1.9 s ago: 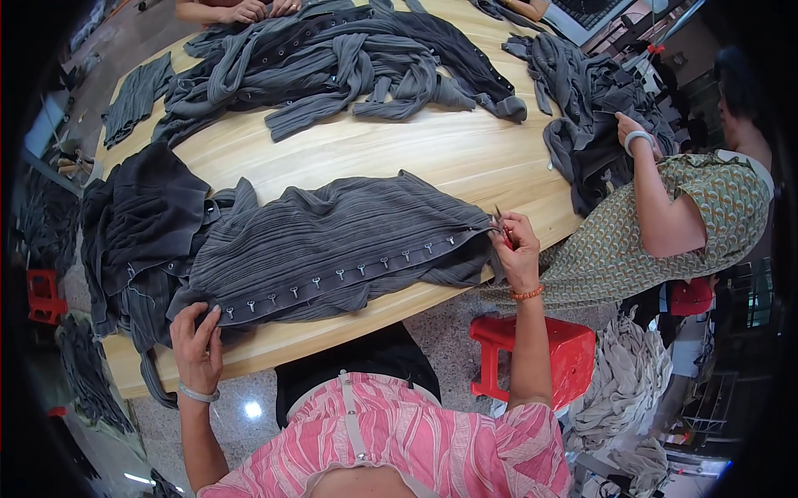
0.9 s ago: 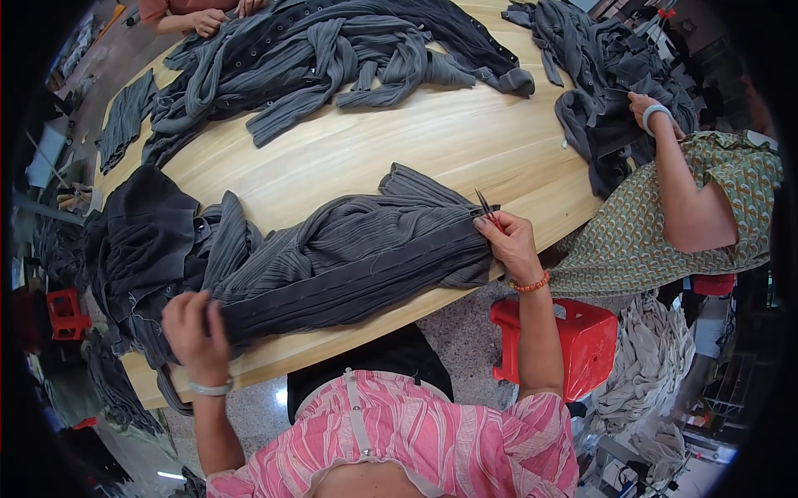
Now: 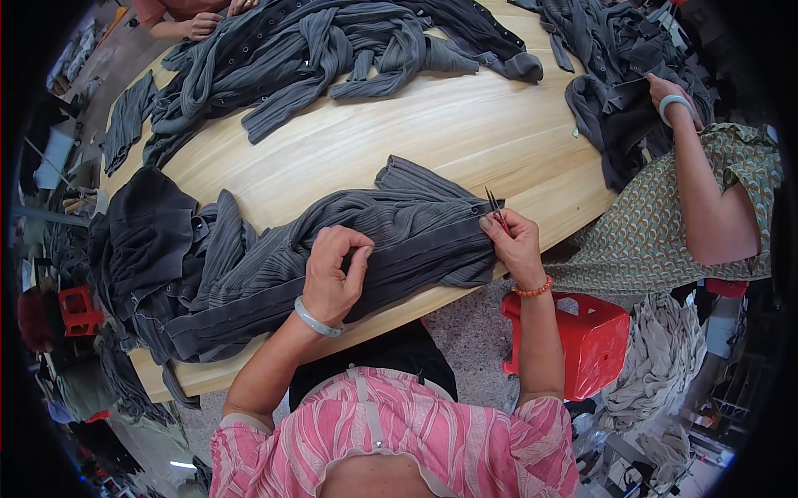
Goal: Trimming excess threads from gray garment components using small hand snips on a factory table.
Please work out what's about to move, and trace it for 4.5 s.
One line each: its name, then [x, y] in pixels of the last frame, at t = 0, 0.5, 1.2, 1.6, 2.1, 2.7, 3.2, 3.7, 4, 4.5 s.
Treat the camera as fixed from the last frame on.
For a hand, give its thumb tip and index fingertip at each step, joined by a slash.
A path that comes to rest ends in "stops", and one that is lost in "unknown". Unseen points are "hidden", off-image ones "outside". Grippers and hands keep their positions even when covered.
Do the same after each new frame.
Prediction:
gray ribbed cardigan: [347, 253] [351, 255] [364, 246] [363, 246] [362, 245] [363, 245] [364, 246] [346, 243] [331, 260] [365, 247]
red-handled thread snips: [497, 213] [498, 212] [486, 250] [474, 244] [473, 247] [468, 257] [461, 276] [455, 269] [493, 235] [480, 222]
left hand: [365, 249]/[364, 248] [441, 298]/[445, 263] [435, 217]/[441, 221] [437, 217]/[440, 230] [434, 212]/[441, 227] [433, 211]/[445, 223] [436, 213]/[449, 223] [429, 210]/[440, 222] [469, 233]/[468, 241] [404, 270]/[418, 265]
right hand: [481, 218]/[481, 224] [484, 218]/[480, 224] [476, 259]/[488, 218] [466, 254]/[474, 218] [467, 256]/[474, 221] [462, 269]/[469, 233] [457, 287]/[457, 256] [451, 279]/[456, 247] [472, 247]/[475, 230] [462, 226]/[460, 240]

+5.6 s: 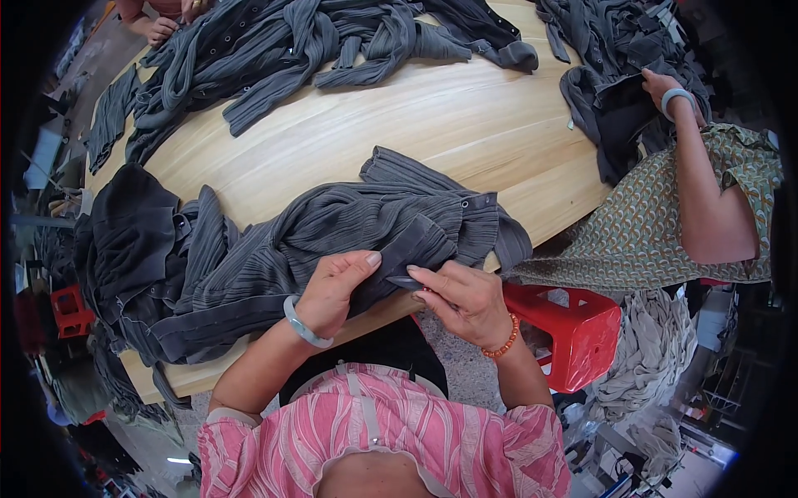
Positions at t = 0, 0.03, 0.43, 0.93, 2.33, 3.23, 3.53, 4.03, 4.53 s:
red-handled thread snips: [418, 284] [418, 284] [419, 279] [421, 276] [444, 250] [403, 286] [409, 285] [409, 282] [404, 287]
left hand: [372, 255]/[394, 263] [372, 255]/[394, 264] [374, 254]/[395, 261] [374, 254]/[395, 259] [362, 279]/[375, 278] [353, 268]/[370, 270] stops
right hand: [419, 296]/[414, 262] [422, 297]/[416, 264] [417, 293]/[414, 259] [421, 287]/[416, 254] [418, 249]/[427, 246] [407, 297]/[400, 263] [408, 296]/[409, 258] [401, 292]/[406, 256] [400, 302]/[401, 263]

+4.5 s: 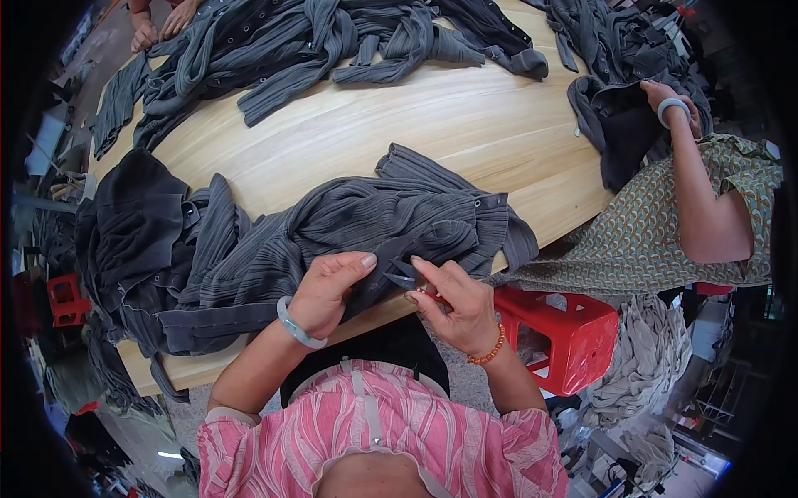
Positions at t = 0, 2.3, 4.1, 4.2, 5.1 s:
red-handled thread snips: [416, 281] [410, 296] [394, 285] [391, 286] [386, 295]
left hand: [368, 257]/[387, 263] [368, 253]/[389, 257] [339, 269]/[357, 267] stops
right hand: [412, 297]/[415, 258] [399, 317]/[404, 268] [398, 300]/[392, 262] [395, 300]/[388, 263] [386, 308]/[380, 277]

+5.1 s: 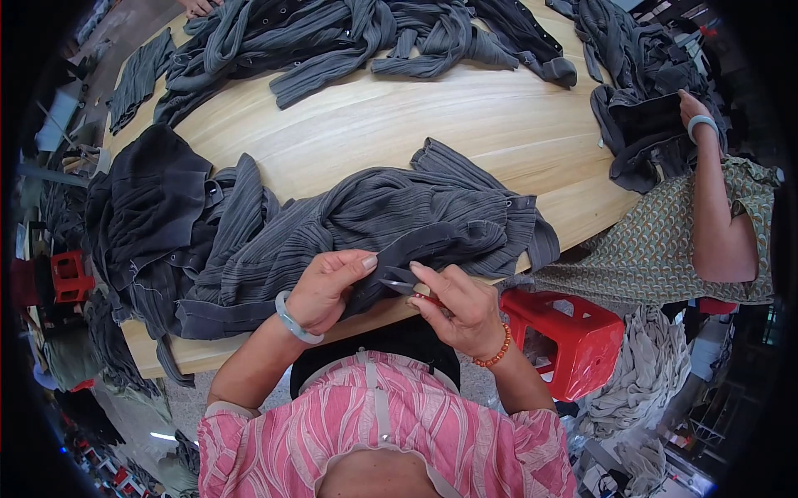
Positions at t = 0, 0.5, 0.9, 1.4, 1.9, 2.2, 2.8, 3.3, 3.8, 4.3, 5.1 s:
gray ribbed cardigan: [369, 234] [379, 234] [378, 238] [373, 240] [364, 247] [365, 248] [362, 247] [352, 243] stops
red-handled thread snips: [415, 288] [449, 271] [403, 294] [428, 309] [462, 262] [426, 278] [466, 301] [425, 217] [402, 294] [393, 300] [400, 285]
left hand: [368, 259]/[387, 263] [380, 264]/[390, 264] [379, 267]/[391, 271] [384, 267]/[396, 275] [363, 307]/[373, 300] [371, 306]/[374, 299] [360, 319]/[366, 310] [348, 287]/[365, 283] [344, 285]/[366, 281] [343, 281]/[363, 284] [336, 284]/[357, 282]
right hand: [414, 301]/[410, 270] [422, 283]/[433, 254] [413, 290]/[403, 265] [420, 302]/[414, 287] [435, 265]/[446, 264] [425, 281]/[417, 267] [460, 302]/[453, 290] [423, 227]/[426, 199] [397, 310]/[403, 271] [394, 311]/[398, 275] [394, 299]/[401, 263]

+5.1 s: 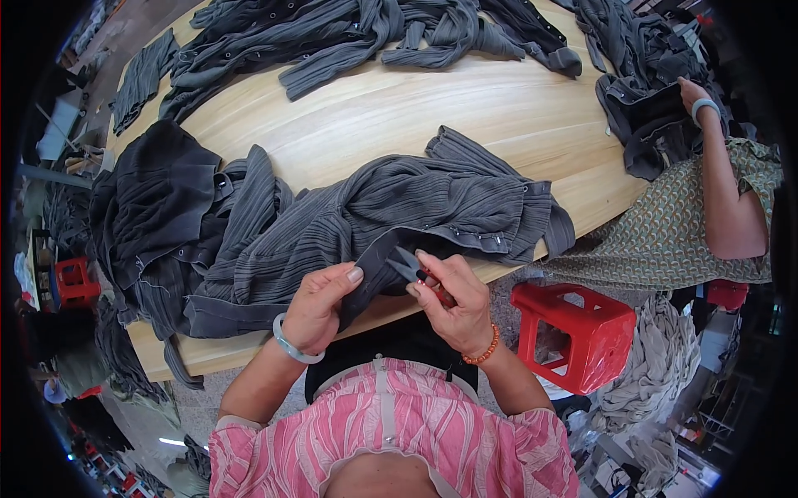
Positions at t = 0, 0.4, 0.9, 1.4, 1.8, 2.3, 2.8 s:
red-handled thread snips: [419, 274] [411, 281] [410, 280] [403, 276] [410, 277] [410, 274] [384, 297]
right hand: [412, 289]/[420, 251] [406, 297]/[409, 259] [405, 294]/[410, 258] [402, 289]/[405, 256] [406, 292]/[414, 255] [405, 290]/[411, 251] [383, 294]/[376, 270]

